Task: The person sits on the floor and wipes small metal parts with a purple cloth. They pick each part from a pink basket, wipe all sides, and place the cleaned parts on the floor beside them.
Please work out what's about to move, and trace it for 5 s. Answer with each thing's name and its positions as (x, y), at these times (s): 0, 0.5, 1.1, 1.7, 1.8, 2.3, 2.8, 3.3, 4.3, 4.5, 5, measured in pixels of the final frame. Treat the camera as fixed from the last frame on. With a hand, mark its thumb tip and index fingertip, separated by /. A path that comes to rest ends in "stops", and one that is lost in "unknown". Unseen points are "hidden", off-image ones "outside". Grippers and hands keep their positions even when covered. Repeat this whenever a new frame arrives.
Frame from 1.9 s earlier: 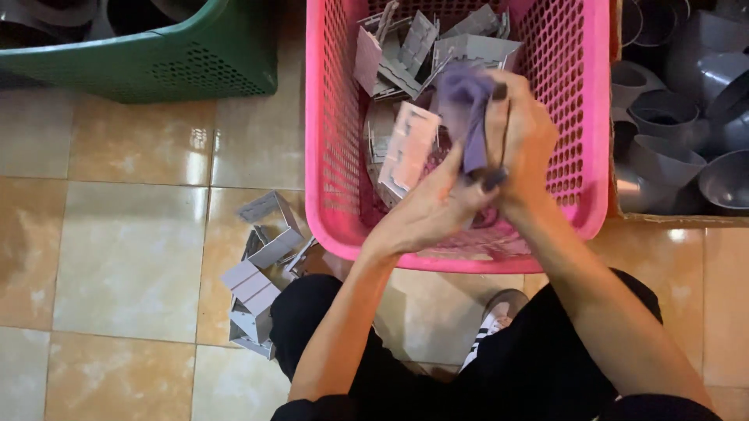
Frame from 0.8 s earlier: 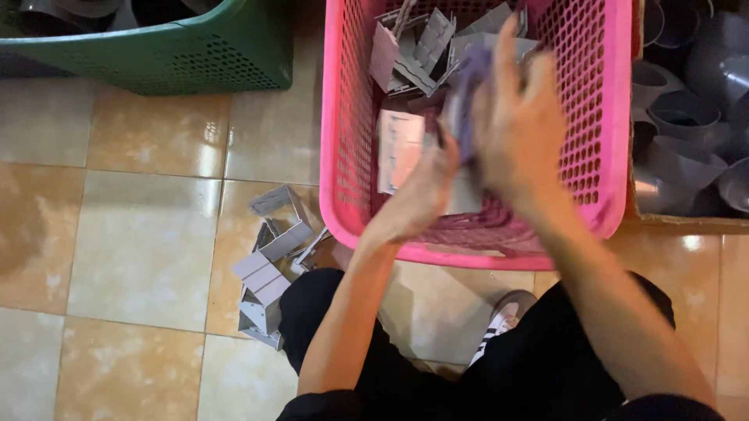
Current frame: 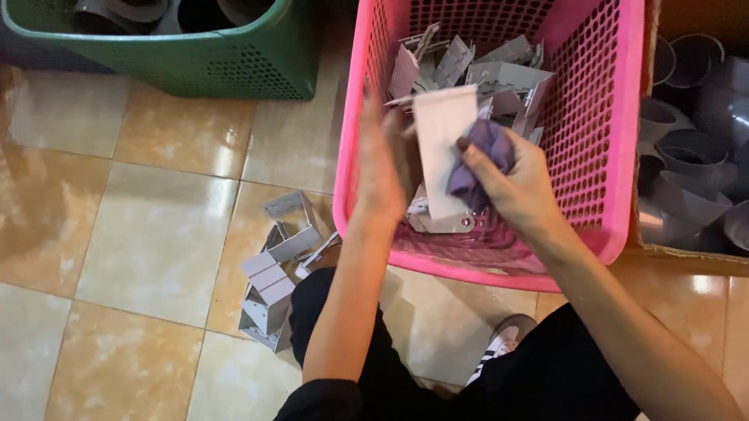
purple cloth: (480, 161) (582, 96) (443, 185) (448, 137) (432, 198) (473, 122) (461, 105) (432, 157) (523, 187) (477, 153) (460, 174)
grey hinged folding panel part: (447, 150) (459, 140) (444, 136) (440, 187) (440, 130) (443, 143) (461, 192) (417, 127) (455, 156) (447, 169) (467, 132)
left hand: (365, 100)/(410, 99) (412, 114)/(470, 103) (411, 122)/(451, 124) (398, 118)/(457, 111) (383, 116)/(457, 127) (417, 123)/(455, 119) (437, 133)/(469, 129) (404, 131)/(439, 127) (415, 124)/(469, 127) (431, 128)/(485, 130) (426, 124)/(472, 128)
right hand: (455, 155)/(465, 152) (576, 113)/(603, 62) (454, 225)/(445, 181) (455, 175)/(451, 122) (445, 221)/(440, 170) (454, 162)/(470, 110) (476, 163)/(478, 102) (452, 225)/(444, 166) (545, 173)/(551, 157) (469, 154)/(484, 112) (466, 164)/(456, 130)

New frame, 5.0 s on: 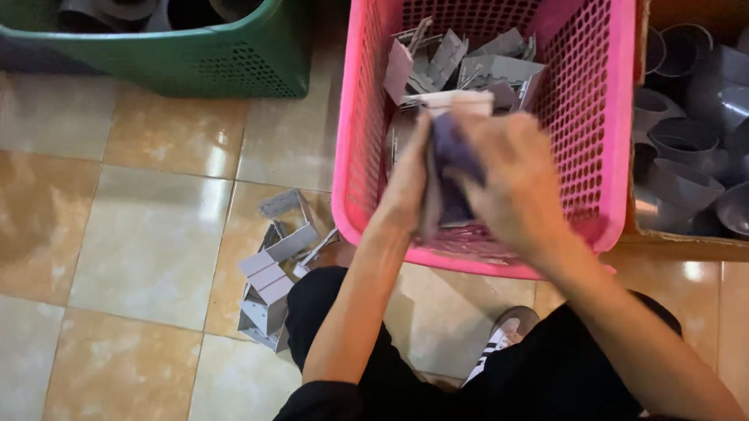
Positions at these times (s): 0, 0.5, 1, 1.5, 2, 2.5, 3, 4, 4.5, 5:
purple cloth: (451, 164) (468, 124) (483, 106) (519, 83) (438, 174) (438, 188) (449, 148) (509, 146) (551, 103) (522, 118)
grey hinged folding panel part: (456, 123) (468, 187) (435, 140) (460, 160) (412, 120) (417, 120) (415, 142) (433, 151) (433, 124) (456, 112)
left hand: (416, 115)/(462, 120) (420, 114)/(460, 121) (391, 114)/(429, 104) (424, 124)/(424, 111) (377, 94)/(414, 87) (373, 99)/(404, 91) (413, 115)/(419, 121) (387, 130)/(420, 128) (409, 127)/(456, 120) (413, 119)/(450, 120)
right hand: (456, 155)/(445, 119) (462, 127)/(476, 106) (500, 88)/(506, 83) (526, 85)/(542, 76) (448, 192)/(450, 175) (445, 188)/(453, 169) (459, 137)/(467, 137) (548, 122)/(528, 98) (524, 124)/(586, 43) (507, 113)/(548, 76)

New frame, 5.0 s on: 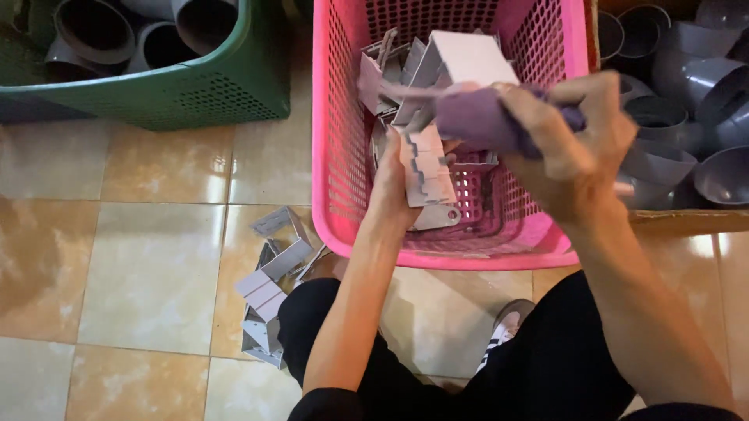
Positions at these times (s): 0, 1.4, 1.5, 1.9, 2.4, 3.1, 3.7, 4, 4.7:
purple cloth: (491, 119) (426, 170) (431, 195) (424, 192) (413, 163) (450, 170) (453, 139) (449, 158) (441, 170)
grey hinged folding panel part: (435, 117) (470, 94) (444, 92) (427, 86) (460, 93) (407, 102) (469, 103) (433, 105) (419, 104)
left hand: (393, 127)/(431, 125) (381, 124)/(416, 125) (373, 126)/(407, 126) (368, 117)/(394, 136) (372, 119)/(404, 143) (370, 128)/(400, 115) (392, 134)/(430, 129) (384, 142)/(423, 138) (371, 137)/(400, 116)
right hand: (478, 115)/(511, 78) (410, 163)/(413, 141) (412, 192)/(416, 167) (415, 191)/(411, 170) (414, 170)/(411, 151) (445, 163)/(453, 138) (429, 146)/(446, 115) (431, 157)/(452, 143) (440, 163)/(452, 152)

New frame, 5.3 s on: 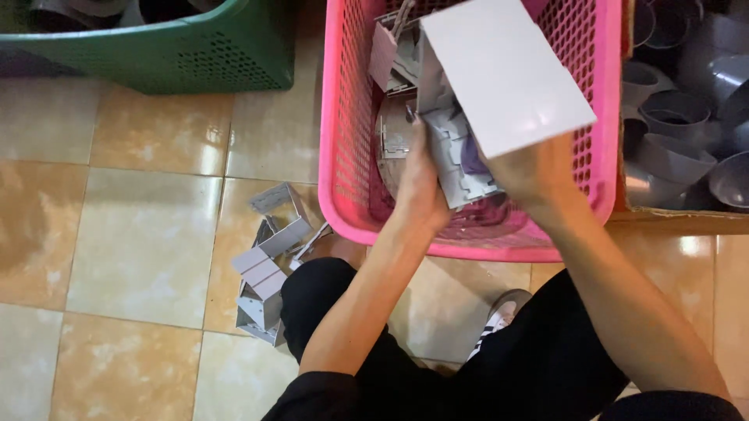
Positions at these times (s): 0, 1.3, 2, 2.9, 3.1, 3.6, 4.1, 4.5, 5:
purple cloth: (473, 154) (437, 94) (475, 191) (447, 134) (428, 120) (448, 102) (373, 130) (260, 172) (228, 260)
grey hinged folding panel part: (482, 103) (446, 99) (469, 89) (425, 82) (414, 72) (399, 73) (351, 51) (240, 107) (231, 227)
left hand: (413, 114)/(453, 115) (404, 144)/(450, 136) (421, 130)/(397, 95) (398, 143)/(352, 92) (401, 130)/(367, 78) (377, 137)/(362, 91) (312, 125)/(302, 86) (174, 177)/(159, 144) (161, 261)/(176, 254)
right hand: (469, 138)/(488, 116) (444, 128)/(453, 106) (447, 144)/(451, 101) (446, 175)/(446, 162) (452, 135)/(451, 105) (452, 121)/(452, 99) (394, 155)/(392, 129) (287, 192)/(268, 162) (242, 265)/(230, 250)

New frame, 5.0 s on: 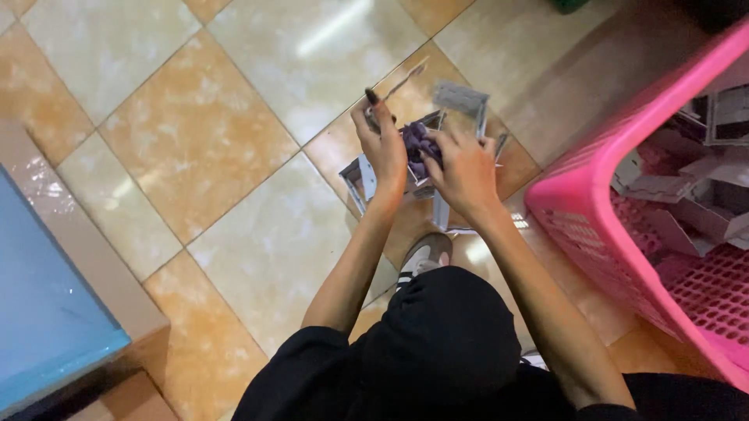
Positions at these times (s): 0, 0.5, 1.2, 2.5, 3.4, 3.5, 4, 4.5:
purple cloth: (419, 144) (414, 138) (554, 124) outside (731, 183) outside (665, 210) (726, 208)
grey hinged folding panel part: (398, 105) (392, 147) (379, 166) stops
grey hinged folding panel part: hidden hidden hidden (730, 148) (730, 148) (730, 148) (733, 188) outside
left hand: (377, 99)/(375, 99) (384, 129)/(370, 136) (534, 158)/(550, 120) outside (703, 173)/(667, 167) (713, 168)/(666, 167) (671, 166)/(642, 161) (709, 163)/(671, 161)
right hand: (426, 159)/(429, 138) (416, 158)/(419, 142) (537, 168)/(547, 134) outside (727, 178)/(732, 168) (744, 178)/outside (670, 204)/(673, 196) (729, 199)/(731, 200)

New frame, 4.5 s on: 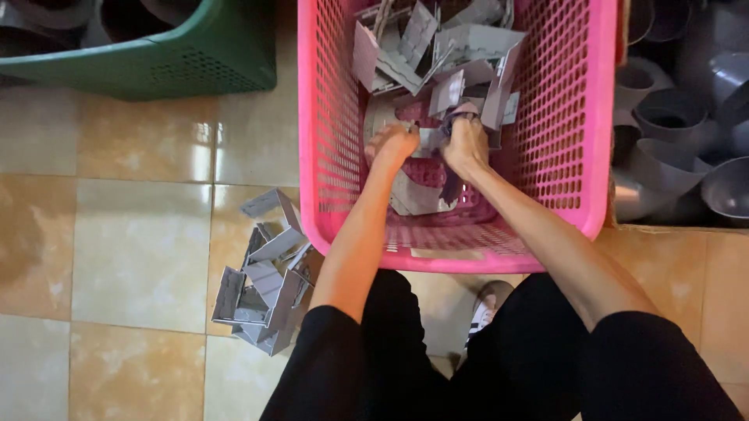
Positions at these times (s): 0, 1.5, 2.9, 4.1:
purple cloth: (454, 140) (712, 205) (365, 195) (406, 257)
grey hinged folding panel part: (426, 140) (362, 314) (394, 267) (347, 278)
left hand: (411, 126)/(399, 137) (317, 171)/(391, 154) (348, 179)/(382, 162) (332, 181)/(376, 178)
right hand: (445, 137)/(454, 130) (615, 293)/(691, 243) (391, 207)/(383, 198) (423, 275)/(412, 261)

